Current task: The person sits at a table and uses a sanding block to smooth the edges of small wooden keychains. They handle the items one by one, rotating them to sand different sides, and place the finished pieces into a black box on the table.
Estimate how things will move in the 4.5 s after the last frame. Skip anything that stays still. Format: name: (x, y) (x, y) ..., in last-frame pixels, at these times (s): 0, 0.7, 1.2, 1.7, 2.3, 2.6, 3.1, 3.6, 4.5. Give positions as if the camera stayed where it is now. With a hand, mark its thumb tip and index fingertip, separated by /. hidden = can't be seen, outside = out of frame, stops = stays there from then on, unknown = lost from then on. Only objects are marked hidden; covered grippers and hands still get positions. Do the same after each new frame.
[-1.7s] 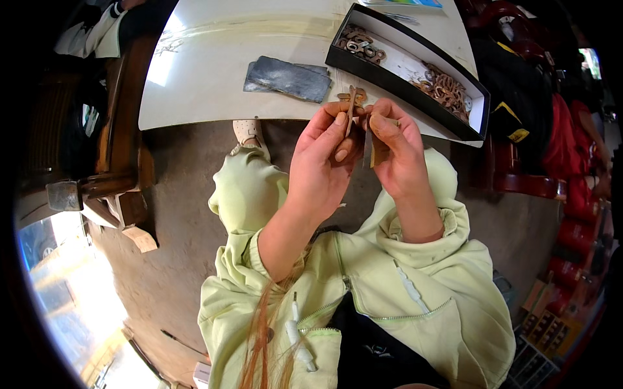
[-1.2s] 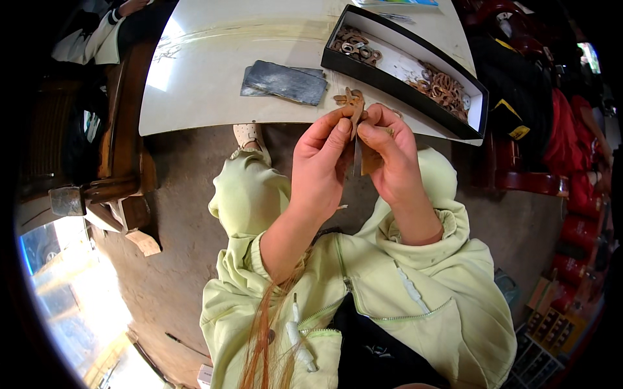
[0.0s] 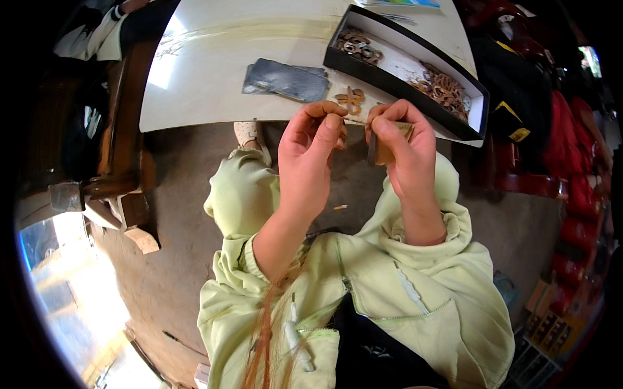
small wooden keychain piece: (350, 122) (348, 130) (348, 131) (343, 131) (344, 128) (335, 131) (324, 126) (324, 129) (336, 125)
folded sandpaper, grey with tan backing: (382, 148) (364, 164) (364, 164) (360, 166) (358, 163) (354, 168) (358, 172) (361, 171) (357, 153)
left hand: (328, 113)/(338, 105) (332, 111)/(347, 112) (331, 113)/(346, 113) (329, 109)/(343, 109) (327, 108)/(344, 114) (321, 105)/(336, 119) (301, 95)/(324, 122) (300, 96)/(326, 122) (316, 98)/(343, 112)
right hand: (378, 122)/(382, 123) (352, 144)/(351, 138) (353, 145)/(352, 140) (347, 150)/(348, 146) (346, 145)/(349, 143) (338, 153)/(342, 150) (350, 150)/(352, 146) (351, 154)/(355, 146) (344, 150)/(358, 122)

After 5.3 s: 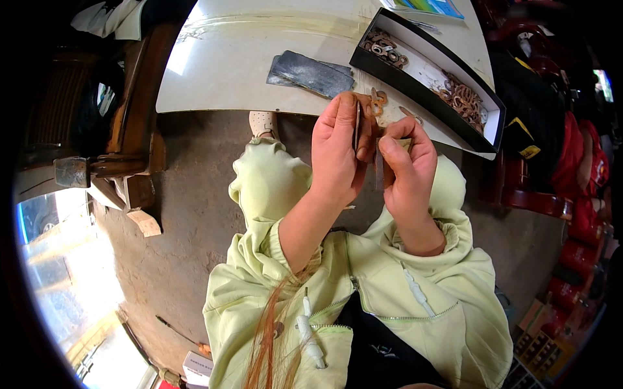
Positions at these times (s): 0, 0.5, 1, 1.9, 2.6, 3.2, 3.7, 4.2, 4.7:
folded sandpaper, grey with tan backing: (387, 160) (388, 159) (382, 164) (379, 162) (381, 163) (382, 167) (379, 169) (389, 175) (385, 171)
right hand: (384, 142)/(389, 142) (384, 143)/(389, 144) (372, 148)/(378, 146) (370, 146)/(377, 144) (371, 144)/(379, 143) (370, 147)/(379, 145) (363, 155)/(371, 153) (377, 159)/(385, 151) (374, 153)/(380, 147)

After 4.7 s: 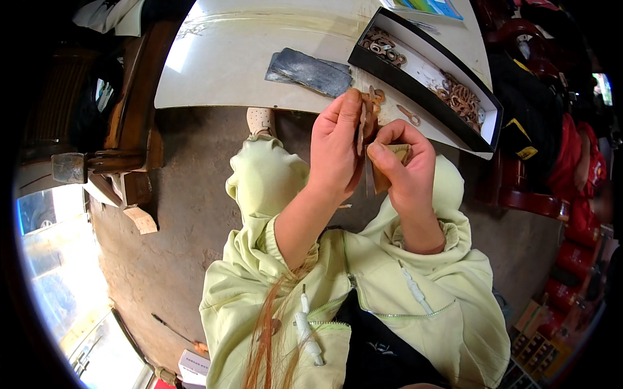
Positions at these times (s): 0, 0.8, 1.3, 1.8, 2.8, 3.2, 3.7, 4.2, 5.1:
small wooden keychain piece: (361, 128) (367, 132) (363, 131) (362, 135) (377, 140) (371, 134) (370, 131) (372, 133) (374, 133)
folded sandpaper, grey with tan backing: (383, 167) (399, 143) (392, 138) (404, 140) (390, 182) (382, 180) (377, 178) (373, 178) (371, 179)
left hand: (347, 91)/(366, 109) (359, 94)/(373, 119) (354, 94)/(369, 115) (351, 89)/(368, 120) (373, 109)/(377, 135) (364, 102)/(371, 130) (364, 101)/(370, 123) (366, 104)/(375, 122) (362, 102)/(371, 127)
right hand: (372, 150)/(377, 144) (386, 137)/(399, 118) (378, 141)/(398, 107) (380, 143)/(394, 131) (369, 172)/(383, 147) (367, 168)/(376, 148) (363, 172)/(372, 149) (367, 175)/(369, 150) (373, 183)/(369, 154)

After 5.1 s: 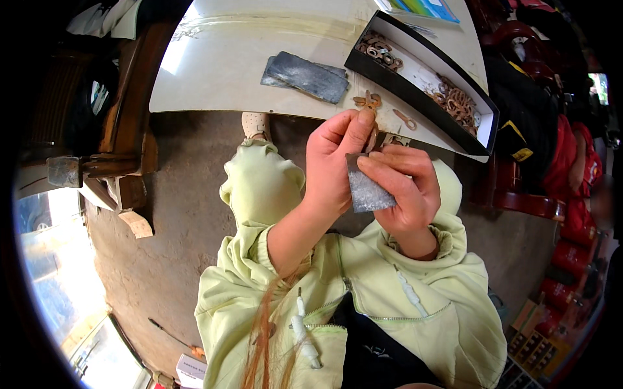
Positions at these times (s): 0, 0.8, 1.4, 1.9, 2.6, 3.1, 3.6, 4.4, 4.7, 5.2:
small wooden keychain piece: (371, 139) (364, 140) (364, 139) (357, 137) (360, 137) (353, 137) (352, 143) (353, 143) (355, 143) (358, 138)
folded sandpaper, grey with tan backing: (368, 186) (371, 190) (367, 188) (367, 183) (373, 181) (367, 189) (380, 185) (393, 150) (396, 165) (373, 180)
left hand: (359, 108)/(367, 133) (356, 107)/(368, 132) (353, 110)/(362, 134) (343, 106)/(353, 134) (341, 107)/(351, 129) (343, 102)/(359, 128) (343, 101)/(354, 132) (342, 97)/(360, 125) (343, 100)/(355, 133) (349, 104)/(356, 134)
right hand: (369, 189)/(366, 161) (360, 184)/(364, 163) (369, 189)/(363, 158) (365, 188)/(362, 153) (365, 188)/(365, 152) (361, 187)/(363, 157) (367, 181)/(371, 150) (375, 159)/(374, 145) (374, 164)/(375, 145) (355, 181)/(365, 150)

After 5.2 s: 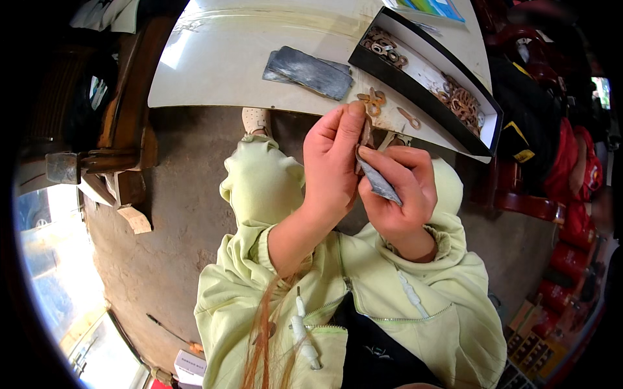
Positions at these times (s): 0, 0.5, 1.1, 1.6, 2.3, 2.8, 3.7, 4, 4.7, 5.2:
small wooden keychain piece: (364, 137) (367, 138) (356, 133) (358, 133) (360, 135) (356, 134) (359, 144) (364, 155) (360, 153) (374, 128)
folded sandpaper, grey with tan backing: (379, 180) (377, 182) (369, 182) (370, 182) (370, 184) (368, 187) (414, 152) (408, 155) (398, 153) (412, 136)
left hand: (356, 102)/(362, 133) (354, 98)/(358, 132) (350, 100)/(356, 133) (351, 101)/(357, 133) (352, 106)/(358, 132) (349, 104)/(355, 135) (360, 99)/(367, 138) (370, 112)/(373, 144) (354, 114)/(370, 158) (355, 123)/(372, 149)
right hand: (360, 180)/(372, 150) (362, 185)/(370, 148) (362, 184)/(368, 148) (364, 182)/(369, 147) (363, 184)/(367, 149) (363, 185)/(367, 150) (391, 153)/(392, 137) (388, 152)/(390, 136) (382, 152)/(382, 138) (394, 136)/(396, 126)

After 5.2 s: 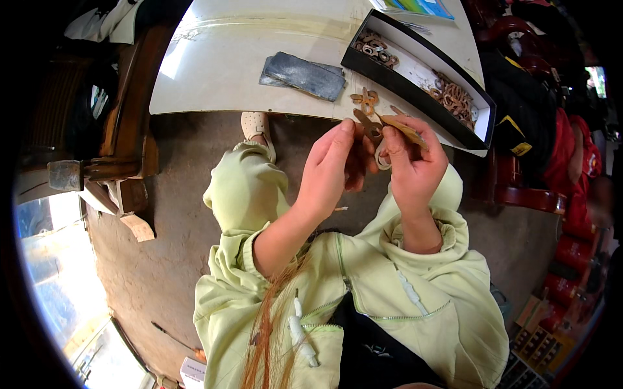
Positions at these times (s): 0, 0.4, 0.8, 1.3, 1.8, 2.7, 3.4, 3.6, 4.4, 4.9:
small wooden keychain piece: (366, 124) (366, 134) (365, 140) (367, 144) (365, 142) (366, 140) (360, 143) (361, 142) (359, 140) (364, 120)
folded sandpaper, grey with tan backing: (403, 130) (404, 132) (407, 134) (403, 136) (392, 132) (407, 130) (393, 129) (391, 128) (391, 135) (395, 114)
left hand: (347, 120)/(365, 145) (365, 141)/(363, 135) (359, 143)/(362, 132) (361, 144)/(367, 132) (354, 144)/(362, 136) (357, 137)/(361, 132) (360, 141)/(359, 135) (357, 139)/(359, 135) (353, 142)/(354, 135) (352, 125)/(360, 118)
right hand: (385, 132)/(387, 122) (385, 134)/(388, 121) (389, 141)/(390, 127) (383, 139)/(385, 128) (376, 133)/(374, 129) (394, 134)/(385, 117) (380, 137)/(376, 123) (377, 136)/(375, 122) (374, 135)/(372, 125) (379, 118)/(373, 106)

